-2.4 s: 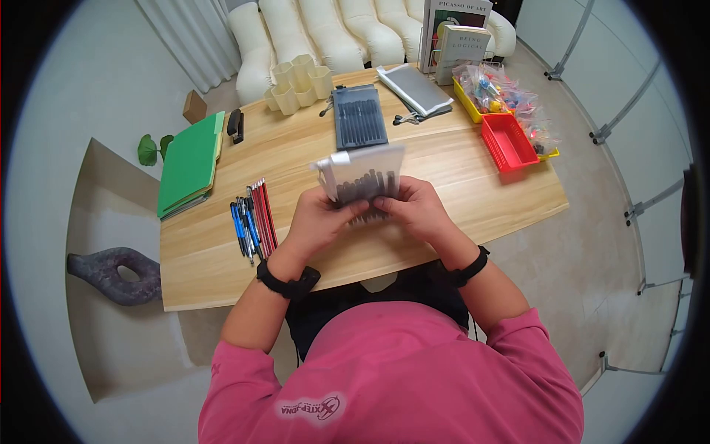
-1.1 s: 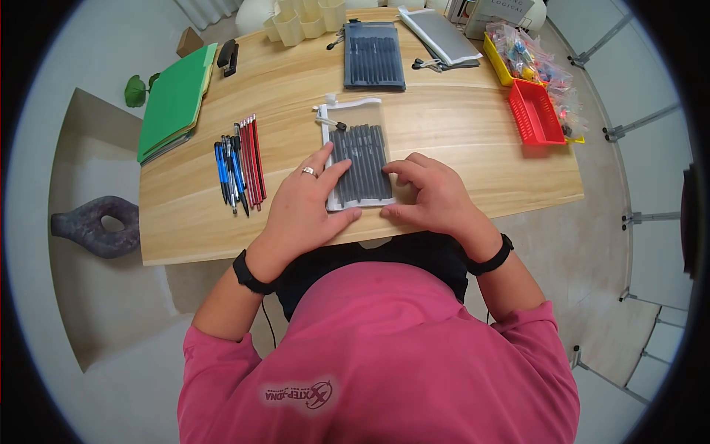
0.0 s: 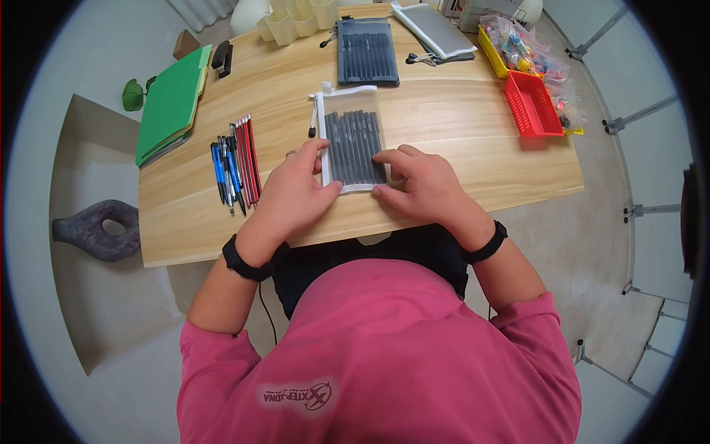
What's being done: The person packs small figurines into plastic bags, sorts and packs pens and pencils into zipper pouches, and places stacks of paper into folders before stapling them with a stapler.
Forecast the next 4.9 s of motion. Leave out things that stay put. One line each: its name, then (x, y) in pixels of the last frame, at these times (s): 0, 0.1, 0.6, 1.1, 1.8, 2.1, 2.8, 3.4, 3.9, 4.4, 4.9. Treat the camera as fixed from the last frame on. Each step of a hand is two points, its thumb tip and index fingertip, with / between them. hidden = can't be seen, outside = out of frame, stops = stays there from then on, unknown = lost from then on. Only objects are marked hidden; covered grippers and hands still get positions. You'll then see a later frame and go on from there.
white mesh zipper pouch of black pens: (352, 140) (352, 140) (353, 141) (354, 142) (351, 144) (355, 141) (355, 144) (360, 128) (358, 126) (360, 134) (363, 129)
left hand: (336, 184)/(325, 152) (336, 180)/(326, 148) (352, 171)/(323, 135) (350, 174)/(354, 135) (337, 154)/(309, 154) (345, 150)/(324, 142) (352, 153)/(346, 140) (354, 144)/(353, 130) (349, 151)/(346, 130) (348, 157)/(351, 137) (344, 128)/(343, 136)
right hand: (380, 190)/(381, 162) (381, 187)/(382, 162) (383, 178)/(386, 156) (384, 176)/(375, 159) (374, 163)/(393, 149) (376, 158)/(390, 154) (380, 153)/(391, 150) (380, 141)/(378, 135) (378, 151)/(371, 131) (381, 157)/(374, 135) (383, 132)/(386, 139)

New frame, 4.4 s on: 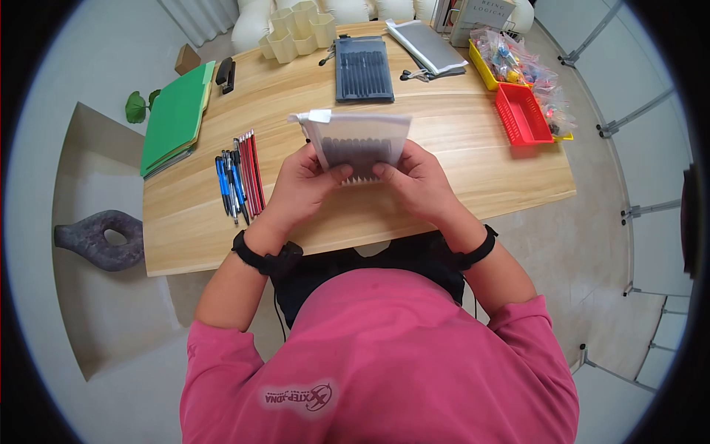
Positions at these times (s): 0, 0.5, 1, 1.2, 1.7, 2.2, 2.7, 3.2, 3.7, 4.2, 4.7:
white mesh zipper pouch of black pens: (357, 149) (360, 144) (362, 46) (362, 60) (362, 67) (371, 63) (375, 53) stops
translucent white mesh zipper pouch: (427, 48) (427, 48) (427, 48) (427, 48) (427, 48) (427, 48) (427, 48) (426, 45) (430, 50) (435, 50) (445, 56)
left hand: (346, 170)/(349, 151) (343, 143)/(342, 151) (351, 38)/(346, 47) (352, 56)/(347, 63) (348, 66)/(340, 72) (357, 62)/(347, 76) (357, 52)/(347, 73) (315, 185)/(302, 169) (299, 237)/(292, 221) (303, 268)/(299, 248) (315, 271)/(309, 249)
right hand: (377, 169)/(371, 149) (379, 146)/(382, 152) (376, 44)/(381, 54) (373, 58)/(381, 68) (375, 68)/(391, 77) (385, 62)/(400, 78) (398, 45)/(413, 53) (425, 58)/(433, 62) (424, 67)/(435, 71) (440, 67)/(445, 71) (452, 73)/(452, 72)

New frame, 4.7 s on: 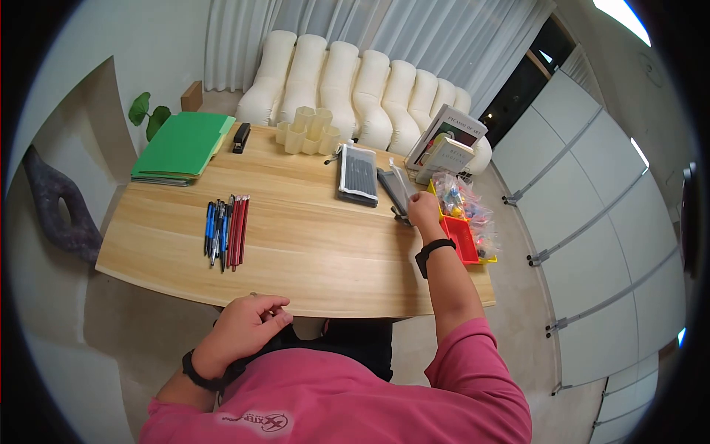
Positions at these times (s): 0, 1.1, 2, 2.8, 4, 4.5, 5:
translucent white mesh zipper pouch: (408, 189) (305, 248) (336, 259) (339, 262) (348, 261) (353, 251) (350, 250)
pair of red pencils: (241, 231) (241, 231) (249, 218) (261, 221) (288, 222) (314, 240) (316, 239)
left hand: (289, 318)/(285, 302) (301, 261)/(304, 264) (254, 230)/(241, 228) (266, 234)/(254, 225) (306, 217)/(304, 220) (332, 248)/(331, 253) (330, 249)/(330, 257)
right hand: (411, 203)/(411, 203) (320, 263)/(321, 268) (340, 270)/(342, 277) (328, 274)/(329, 281) (333, 264)/(334, 274) (335, 254)/(332, 260) (335, 252)/(332, 259)

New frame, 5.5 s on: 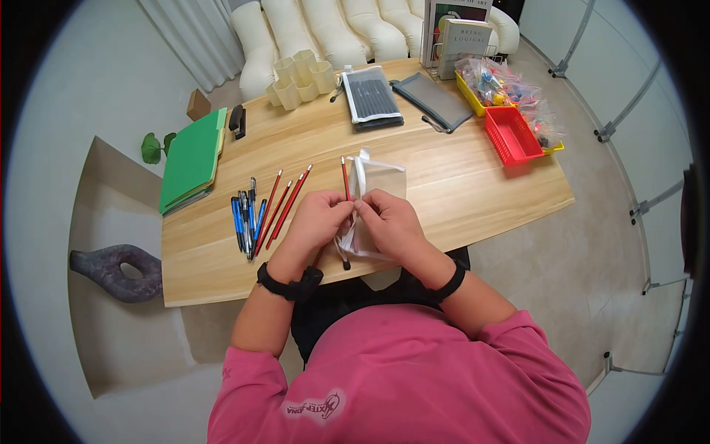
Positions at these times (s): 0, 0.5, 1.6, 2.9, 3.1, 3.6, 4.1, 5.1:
translucent white mesh zipper pouch: (376, 204) (370, 202) (372, 201) (340, 139) (336, 139) (332, 142) (331, 147) (353, 129)
pair of red pencils: (348, 194) (347, 192) (365, 203) (348, 141) (349, 142) (355, 140) (361, 145) (379, 129)
bunch of red pencils: (287, 205) (287, 205) (287, 205) (287, 205) (287, 205) (287, 205) (287, 205) (300, 185)
left hand: (353, 203)/(357, 207) (358, 195)/(367, 186) (375, 185)/(379, 183) (353, 130)/(355, 127) (356, 127)/(358, 128) (359, 138)/(359, 140) (364, 150)/(359, 149) (318, 217)/(308, 214)
right hand: (358, 205)/(361, 208) (353, 209)/(355, 209) (357, 134)/(357, 146) (364, 121)/(341, 127) (359, 128)/(335, 131) (361, 125)/(337, 128) (357, 129)/(334, 129) (375, 116)/(359, 118)

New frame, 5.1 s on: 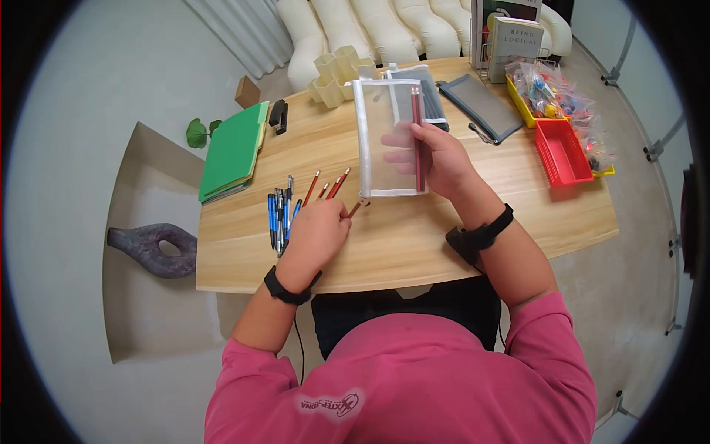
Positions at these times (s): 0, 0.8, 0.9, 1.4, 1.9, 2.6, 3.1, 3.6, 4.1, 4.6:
translucent white mesh zipper pouch: (390, 138) (393, 136) (393, 135) (422, 108) (420, 107) (383, 142) (370, 151) (372, 162) (383, 172) (379, 169)
pair of red pencils: (418, 139) (419, 138) (420, 137) (449, 118) (447, 118) (411, 140) (397, 145) (395, 160) (404, 178) (403, 178)
bunch of red pencils: (332, 193) (352, 194) (353, 193) (340, 138) (364, 146) (244, 149) (261, 167) (284, 167) (318, 174) (297, 170)
left hand: (349, 225)/(340, 221) (338, 201)/(334, 199) (339, 201)/(335, 199) (334, 148)/(333, 149) (365, 154)/(364, 140) (307, 139)/(310, 128) (351, 165)/(357, 154) (360, 174)/(367, 160) (373, 188)/(380, 171) (365, 165)/(369, 151)
right hand: (415, 125)/(398, 125) (417, 124)/(400, 124) (417, 123)/(400, 124) (449, 103)/(429, 99) (450, 101)/(430, 97) (407, 127)/(390, 129) (395, 140)/(378, 137) (386, 150)/(369, 144) (388, 148)/(368, 147) (392, 145)/(374, 139)

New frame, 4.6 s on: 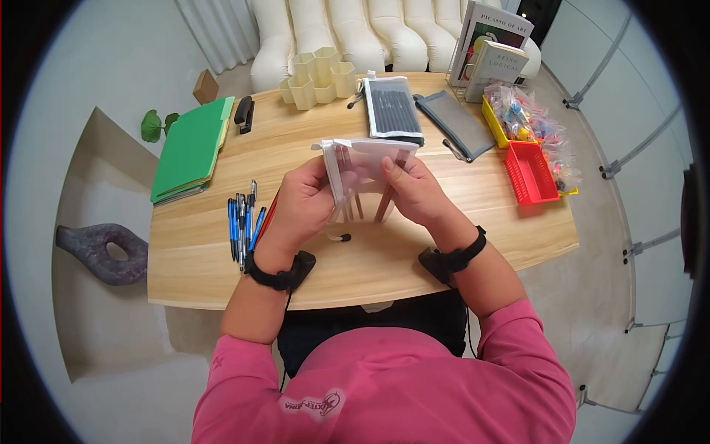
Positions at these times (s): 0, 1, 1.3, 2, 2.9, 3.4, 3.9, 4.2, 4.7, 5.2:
translucent white mesh zipper pouch: (365, 181) (358, 189) (358, 192) (366, 208) (372, 220) (365, 222) stops
pair of red pencils: (388, 192) (387, 197) (384, 199) (386, 216) (387, 229) (381, 231) (381, 231) (378, 232) (379, 239) (378, 238)
bunch of red pencils: (349, 185) (364, 192) (365, 197) (369, 215) (369, 223) (362, 225) (363, 225) (359, 228) stops
left hand: (353, 176)/(357, 161) (367, 196)/(367, 174) (369, 198)/(373, 181) (376, 211)/(377, 200) (376, 218)/(380, 198) (374, 220)/(377, 204) (370, 221)/(377, 198) (367, 221)/(375, 205) (366, 223)/(370, 209) (370, 224)/(375, 210)
right hand: (383, 157)/(359, 149) (384, 162)/(351, 148) (392, 161)/(352, 153) (383, 165)/(369, 163) (382, 167)/(376, 174) (386, 163)/(376, 169) (387, 165)/(375, 172) (387, 168)/(373, 174) (372, 181)/(373, 182) (375, 187)/(369, 180)

